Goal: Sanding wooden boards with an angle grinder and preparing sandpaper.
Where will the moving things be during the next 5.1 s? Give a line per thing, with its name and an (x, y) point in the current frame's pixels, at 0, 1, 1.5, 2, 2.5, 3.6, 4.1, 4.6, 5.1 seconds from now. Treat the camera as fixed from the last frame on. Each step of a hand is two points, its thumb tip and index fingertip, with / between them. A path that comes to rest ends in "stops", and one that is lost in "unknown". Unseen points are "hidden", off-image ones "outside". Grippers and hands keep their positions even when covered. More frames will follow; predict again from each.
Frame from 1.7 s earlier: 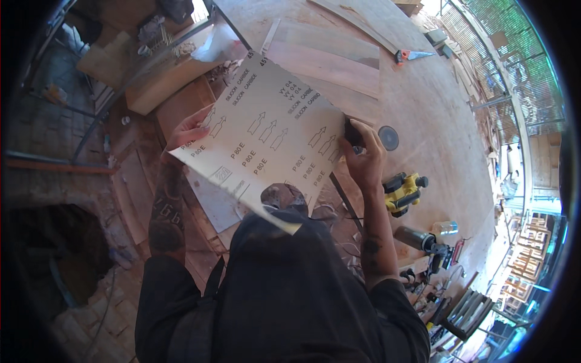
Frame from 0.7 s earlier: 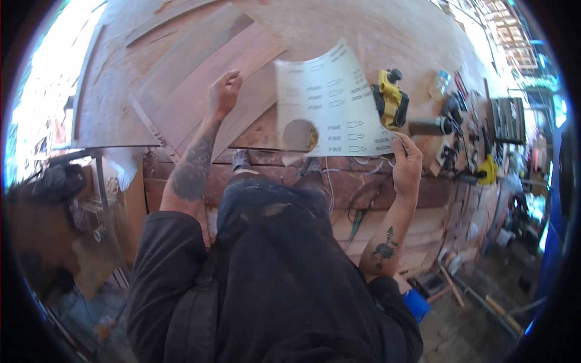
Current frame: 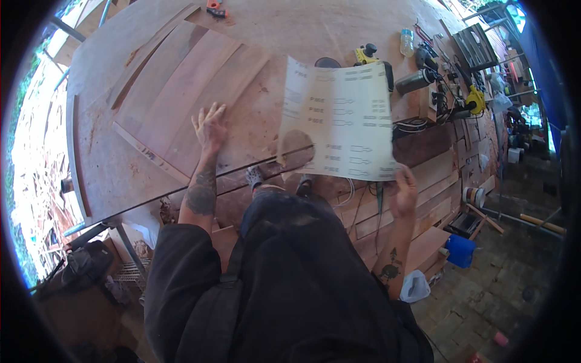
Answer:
sandpaper sheet with round cutout: (339, 120) (255, 120) stops
yellow angle grinder: (328, 65) (329, 100) (352, 156) (273, 164) (265, 147) (261, 154) (205, 111) (153, 47) (182, 115)
left hand: (226, 121)/(224, 106) (261, 158)/(257, 136) (276, 150)/(273, 125) (248, 129)/(244, 117) (273, 154)/(253, 138) (268, 156)/(238, 137) (224, 106)/(226, 103) (232, 77)/(231, 66) (220, 113)/(221, 111)
right hand: (400, 170)/(395, 162) (323, 126)/(337, 121) (345, 194)/(334, 183) (305, 205)/(284, 202) (263, 194)/(247, 189) (312, 229)/(313, 230) (270, 263)/(269, 265) (279, 228)/(280, 233) (275, 233)/(274, 234)

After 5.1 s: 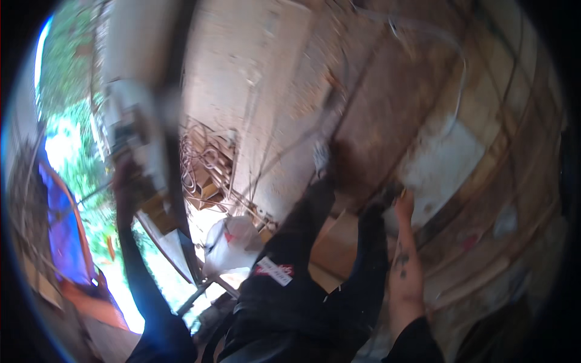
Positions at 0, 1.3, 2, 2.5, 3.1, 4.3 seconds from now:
yellow angle grinder: (141, 181) (157, 176) (146, 156) stops
short yellow pencil: (404, 194) hidden hidden hidden (149, 143) (154, 149)
left hand: (127, 163)/(133, 156) (147, 164)/(157, 173) (148, 145)/(142, 159) (137, 147)/(145, 159) stops
right hand: (399, 193)/(400, 194) (171, 133)/(157, 127) (169, 121)/(168, 116) (167, 111)/(172, 111) (146, 149)/(155, 146) (158, 154)/(162, 153)

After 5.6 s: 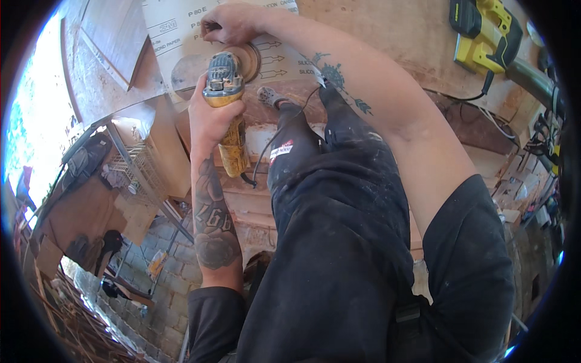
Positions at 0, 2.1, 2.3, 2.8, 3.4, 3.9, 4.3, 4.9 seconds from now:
yellow angle grinder: (227, 104) (241, 88) (240, 86) (242, 86) (240, 88) (237, 96) (237, 96) (243, 86)
short yellow pencil: (209, 29) (220, 39) (219, 43) (220, 42) (244, 27) (274, 56) (277, 58) (220, 40)
left hand: (239, 104)/(224, 78) (248, 97)/(225, 71) (248, 96)/(225, 71) (251, 97)/(226, 71) (251, 98)/(225, 72) (247, 98)/(225, 70) (247, 96)/(224, 70) (253, 92)/(227, 71)
right hand: (204, 43)/(204, 39) (222, 49)/(221, 48) (222, 52)/(219, 50) (223, 51)/(219, 50) (240, 37)/(236, 36) (276, 53)/(264, 48) (275, 63)/(267, 56) (221, 47)/(217, 46)

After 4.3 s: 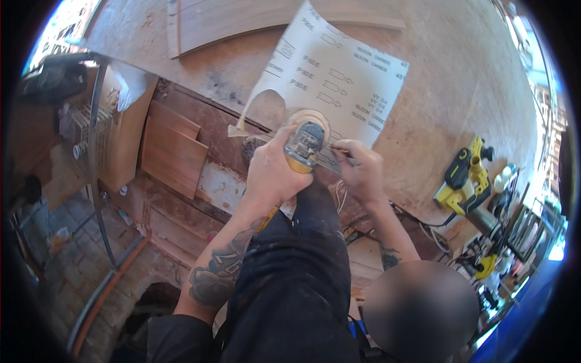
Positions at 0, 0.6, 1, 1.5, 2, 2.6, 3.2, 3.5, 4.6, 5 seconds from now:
yellow angle grinder: (297, 162) (306, 156) (305, 155) (302, 156) (298, 158) (288, 159) (271, 141) stops
short yellow pencil: (341, 152) (306, 100) (305, 100) (330, 104) (336, 142) (324, 180) (277, 159) (274, 152) (287, 158) (313, 162)
left hand: (307, 168)/(297, 131) (314, 168)/(297, 133) (314, 168)/(297, 132) (307, 169)/(297, 130) (306, 168)/(299, 130) (303, 167)/(297, 124) (280, 157)/(289, 116) (277, 154)/(289, 117) (280, 156)/(292, 120) (276, 153)/(287, 117)
right hand: (337, 154)/(335, 145) (301, 106)/(298, 102) (302, 108)/(299, 104) (324, 109)/(320, 104) (337, 144)/(334, 134) (319, 174)/(327, 169) (273, 156)/(283, 155) (271, 150)/(279, 150) (287, 155)/(290, 158) (312, 158)/(314, 160)

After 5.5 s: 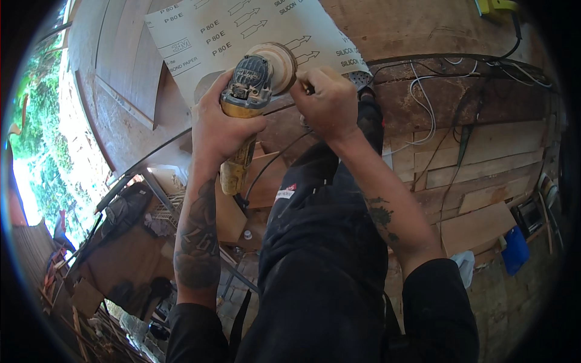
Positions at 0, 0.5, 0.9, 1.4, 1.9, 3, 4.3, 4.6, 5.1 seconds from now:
yellow angle grinder: (242, 111) (243, 110) (242, 110) (242, 110) (268, 98) (312, 126) (295, 118) (305, 123) (316, 122)
short yellow pencil: (306, 86) (276, 117) (284, 115) (294, 112) (317, 38) (253, 87) (228, 41) (257, 84) (258, 89)
left hand: (260, 118)/(239, 76) (260, 117)/(245, 77) (260, 117)/(242, 76) (259, 118)/(241, 78) (276, 108)/(249, 76) (287, 86)/(258, 82) (289, 91)/(256, 84) (291, 90)/(257, 83) (299, 87)/(261, 79)
right hand: (298, 83)/(303, 84) (272, 117)/(276, 113) (258, 116)/(265, 115) (287, 103)/(291, 104) (308, 38)/(304, 38) (260, 89)/(263, 90) (235, 41)/(227, 45) (259, 80)/(262, 84) (257, 85)/(261, 88)

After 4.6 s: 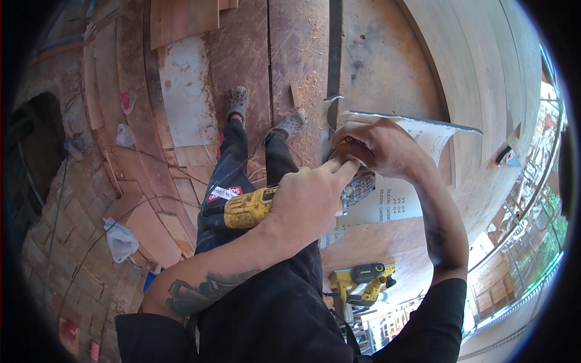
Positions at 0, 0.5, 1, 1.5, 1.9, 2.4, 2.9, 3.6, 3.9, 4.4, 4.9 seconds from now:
yellow angle grinder: (300, 195) (296, 198) (302, 196) (319, 193) (328, 191) (333, 181) (331, 168) (342, 108) (318, 23) hidden (382, 336)
short yellow pencil: (345, 141) (340, 141) (368, 136) (384, 152) (377, 182) (353, 192) (325, 185) (261, 227) (258, 246) (290, 253) hidden
left hand: (332, 196)/(350, 162) (331, 200)/(350, 163) (335, 198)/(351, 163) (333, 195)/(354, 164) (330, 201)/(351, 166) (326, 194)/(361, 164) (324, 187)/(364, 164) (352, 141)/(394, 120) (336, 45)/(404, 33) unknown
right hand: (348, 150)/(342, 145) (345, 146)/(340, 144) (368, 140)/(361, 133) (380, 155)/(380, 148) (373, 180)/(377, 172) (355, 190)/(363, 183) (323, 185)/(332, 182) (263, 225)/(266, 226) (260, 250)/(261, 245) (288, 254)/(291, 250) (315, 329)/(340, 308)

